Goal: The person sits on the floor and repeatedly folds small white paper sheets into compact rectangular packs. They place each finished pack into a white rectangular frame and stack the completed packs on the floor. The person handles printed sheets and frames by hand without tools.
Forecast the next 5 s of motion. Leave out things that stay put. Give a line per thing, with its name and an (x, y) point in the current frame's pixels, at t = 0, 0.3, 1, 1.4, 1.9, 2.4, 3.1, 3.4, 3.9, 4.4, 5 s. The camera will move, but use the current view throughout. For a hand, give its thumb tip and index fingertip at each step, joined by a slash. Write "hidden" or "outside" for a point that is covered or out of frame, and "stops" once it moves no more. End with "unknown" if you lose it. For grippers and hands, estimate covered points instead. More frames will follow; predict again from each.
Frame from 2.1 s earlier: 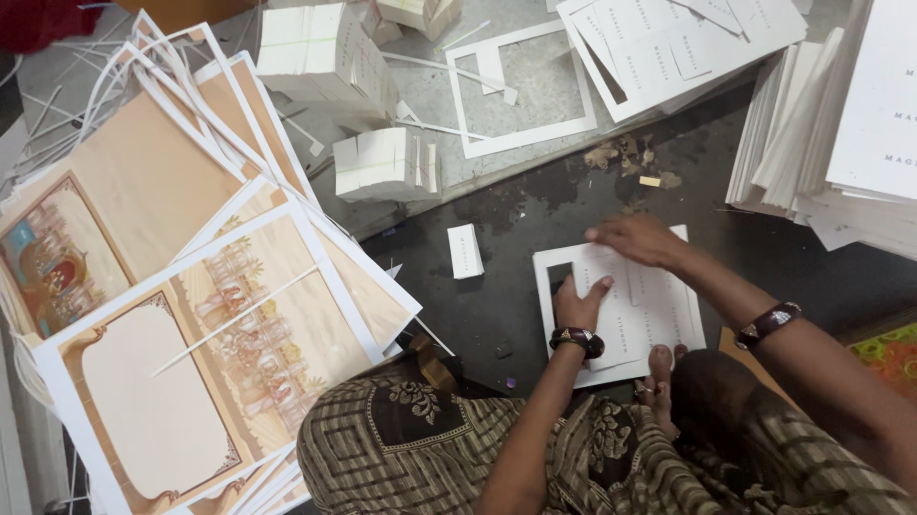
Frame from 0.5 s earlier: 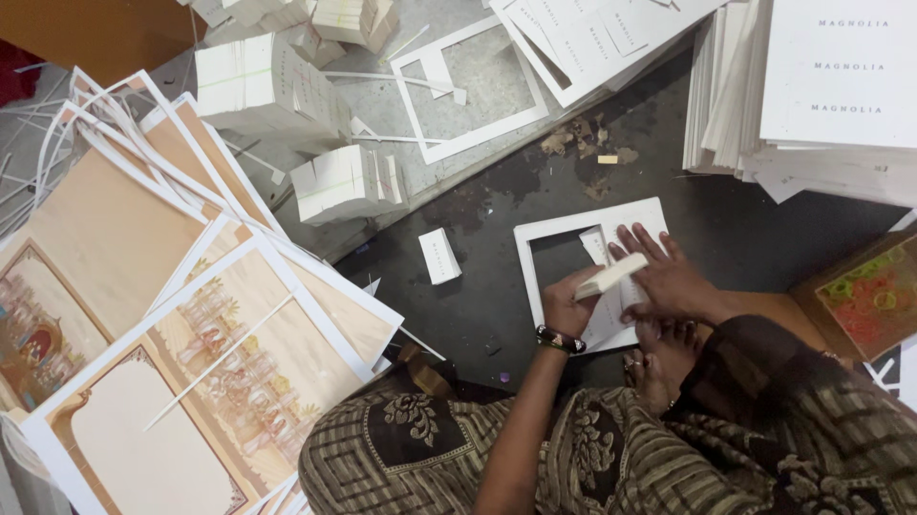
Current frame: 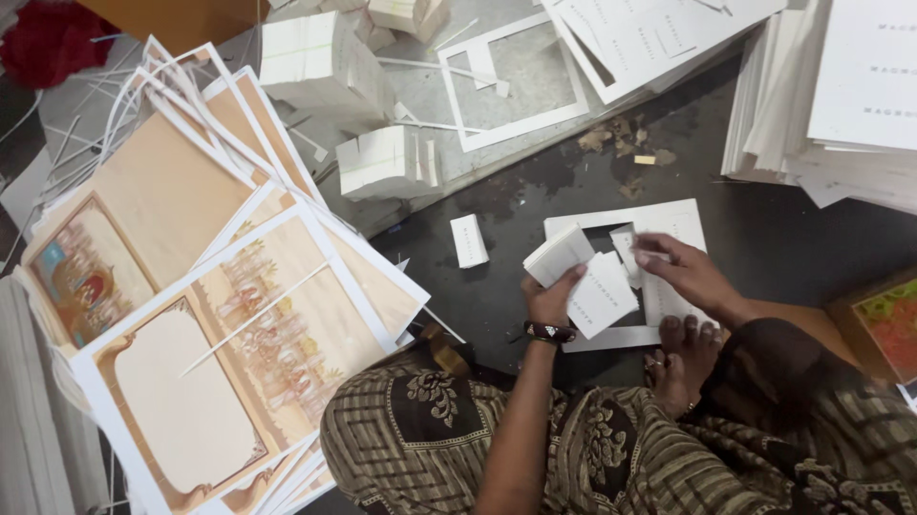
bunch of white printed cards: (582, 278) (586, 275) (553, 239) (554, 242) (542, 247) (525, 251) (524, 271) (537, 271) (547, 261) (540, 276) (501, 312)
left hand: (581, 266)/(570, 255) (591, 261)/(583, 252) (517, 224)/(510, 212) (548, 228)/(566, 216) (578, 251)/(568, 229) (551, 240)/(548, 237) (522, 232)/(539, 250) (525, 240)/(541, 256) (510, 236)/(543, 239) (518, 251)/(550, 240) (451, 275)/(458, 263)
right hand: (640, 263)/(637, 242) (601, 291)/(606, 266) (591, 229)/(586, 213) (573, 231)/(577, 216) (580, 221)/(587, 189) (568, 234)/(577, 211) (573, 222)/(563, 236) (586, 224)/(572, 246) (619, 200)/(589, 229) (552, 257)/(559, 232) (530, 320)/(498, 273)

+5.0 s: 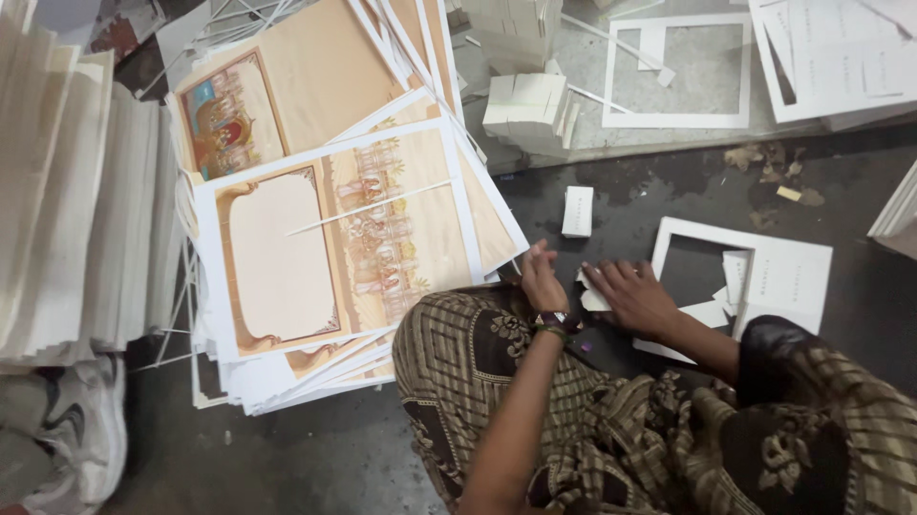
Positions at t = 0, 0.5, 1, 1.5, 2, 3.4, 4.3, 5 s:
white die-cut paper frame stack: (734, 300) (734, 300) (734, 300) (734, 300) (734, 300) (743, 282) (714, 312) (714, 312)
bunch of white printed cards: (593, 290) (619, 281) (616, 256) (581, 198) stops
left hand: (535, 246)/(542, 238) (655, 304)/(607, 244) (623, 259)/(572, 218) (578, 195)/(581, 198) (572, 198)/(556, 201) (689, 261)/(693, 268) (713, 298)/(700, 283) (705, 304)/(698, 302)
right hand: (596, 315)/(583, 259) (613, 309)/(616, 254) (615, 286)/(614, 234) (573, 199)/(582, 201) (698, 203)/(685, 207) (695, 289)/(690, 276) (789, 331)/(802, 306) (761, 314)/(790, 308)

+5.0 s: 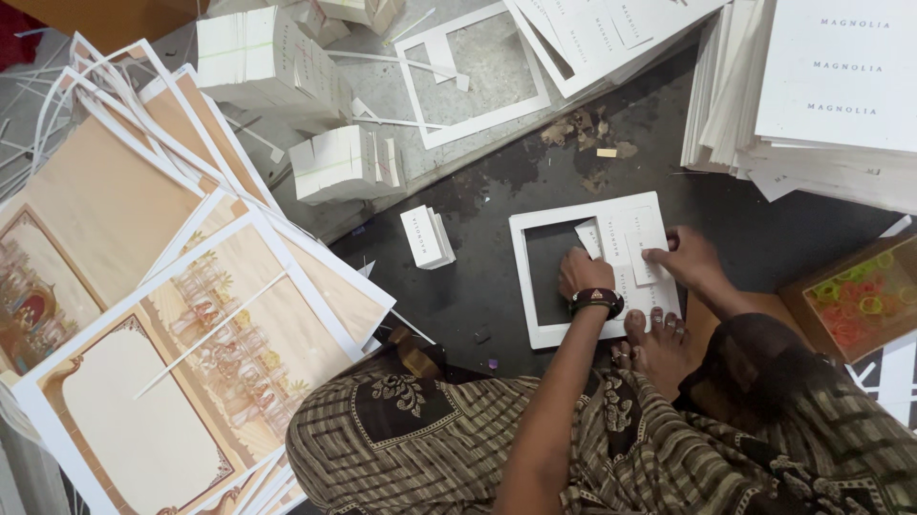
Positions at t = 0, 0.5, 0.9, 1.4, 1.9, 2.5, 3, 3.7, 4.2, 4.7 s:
second bunch of white printed cards: (632, 259) (630, 257) (633, 261) (634, 262) (637, 264) (631, 265) (630, 268) (636, 275) (636, 264) (613, 258)
left hand: (593, 260)/(588, 259) (613, 252)/(584, 245) (629, 248)/(609, 237) (631, 243)/(564, 219) (589, 222)/(597, 227) (576, 237)/(576, 233) (625, 253)/(615, 239) (644, 257)/(631, 224) (640, 256)/(622, 246) (609, 250)/(584, 252)
right hand: (638, 252)/(660, 234) (635, 253)/(654, 233) (644, 261)/(645, 231) (650, 267)/(647, 239) (654, 265)/(651, 235) (649, 264)/(647, 234) (650, 239)/(640, 240) (594, 256)/(591, 200) (573, 253)/(581, 240) (575, 198)/(576, 166)

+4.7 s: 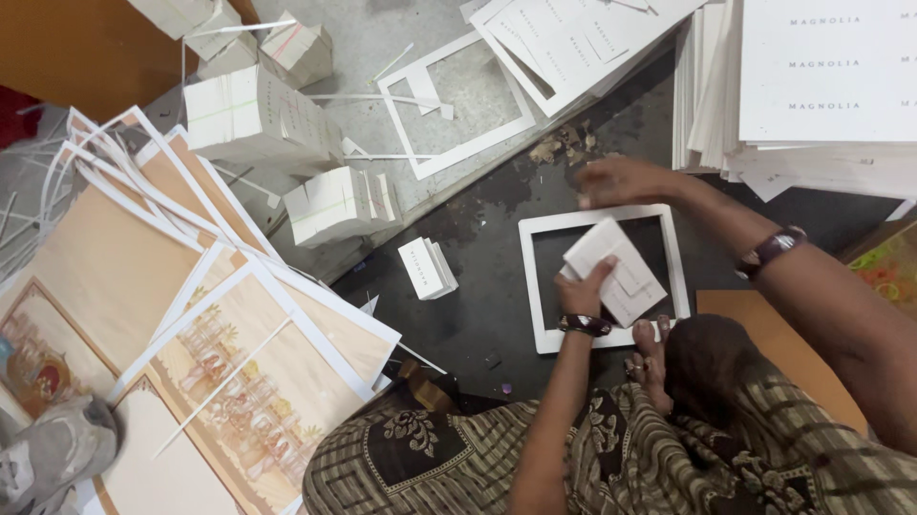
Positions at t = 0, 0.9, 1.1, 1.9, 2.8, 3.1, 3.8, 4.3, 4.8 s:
second bunch of white printed cards: (615, 270) (550, 261) (514, 262) (504, 197) (514, 229) (528, 238) (566, 239) (592, 261) (588, 266)
left hand: (611, 258)/(586, 261) (540, 244)/(533, 234) (466, 238)/(448, 225) (499, 205)/(490, 201) (475, 236)/(489, 214) (479, 228)/(497, 217) (537, 286)/(532, 245) (581, 286)/(558, 255) (583, 287)/(558, 251)
right hand: (570, 212)/(568, 180) (566, 296)/(555, 242) (555, 296)/(538, 246) (498, 216)/(494, 191) (519, 222)/(514, 203) (528, 234)/(523, 216) (583, 240)/(569, 226) (605, 282)/(598, 240) (595, 288)/(596, 226)

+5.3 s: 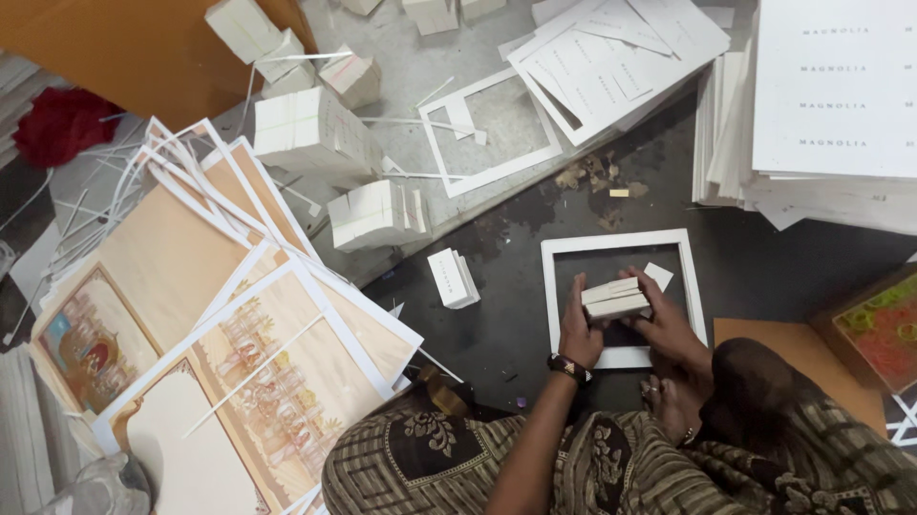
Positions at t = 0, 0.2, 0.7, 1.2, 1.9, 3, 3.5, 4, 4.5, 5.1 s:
second bunch of white printed cards: (615, 299) (614, 300) (614, 289) (616, 267) (631, 264) (614, 294) (611, 302) (619, 299) (608, 290) (484, 253)
left hand: (596, 317)/(578, 273) (599, 323)/(568, 275) (607, 299)/(599, 278) (606, 270)/(589, 257) (630, 260)/(612, 254) (582, 266)/(594, 272) (563, 285)/(592, 264) (619, 324)/(587, 267) (611, 328)/(580, 274) (566, 318)/(545, 296)
right hand: (618, 316)/(624, 262) (617, 325)/(623, 262) (622, 307)/(622, 277) (621, 279)/(635, 251) (658, 240)/(647, 249) (616, 279)/(606, 272) (614, 288)/(610, 278) (612, 322)/(603, 262) (618, 321)/(608, 261) (481, 256)/(493, 247)

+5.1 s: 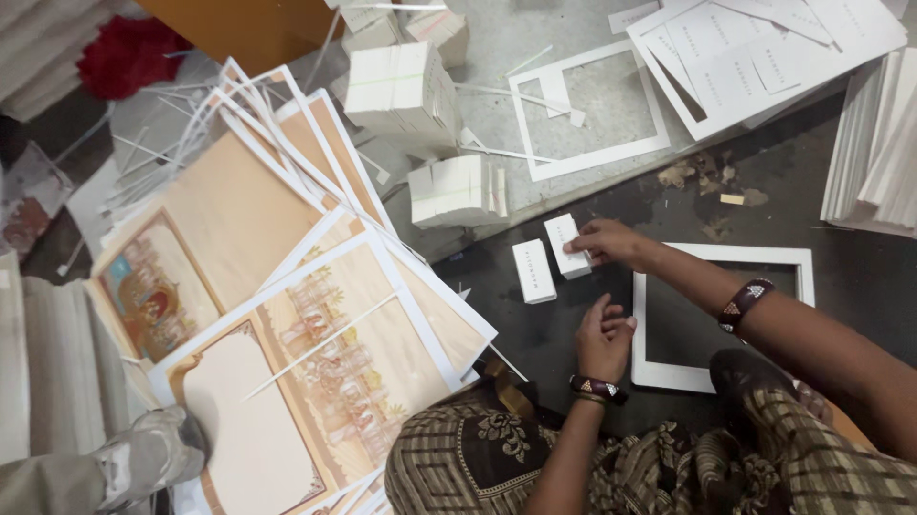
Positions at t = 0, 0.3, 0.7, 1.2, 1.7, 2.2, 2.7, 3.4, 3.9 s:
white die-cut paper frame stack: (722, 320) (722, 320) (722, 320) (722, 320) (722, 320) (722, 320) (720, 307) (781, 354) hidden
single white printed card: (773, 309) (773, 309) (753, 317) (746, 328) (643, 255) (576, 236) stops
left hand: (632, 322)/(609, 296) (645, 325)/(626, 299) (641, 322)/(626, 303) (632, 339)/(614, 321) (646, 330)/(625, 317) (662, 343)/(639, 330) (649, 321)/(626, 308) (593, 292)/(598, 306) (594, 291)/(595, 300)
right hand: (554, 246)/(563, 237) (578, 232)/(587, 214) (781, 318)/(754, 287) (764, 310)/(738, 292) (656, 229)/(638, 225) (601, 225)/(586, 207) (711, 248)/(704, 219) (775, 324)/(770, 300) outside

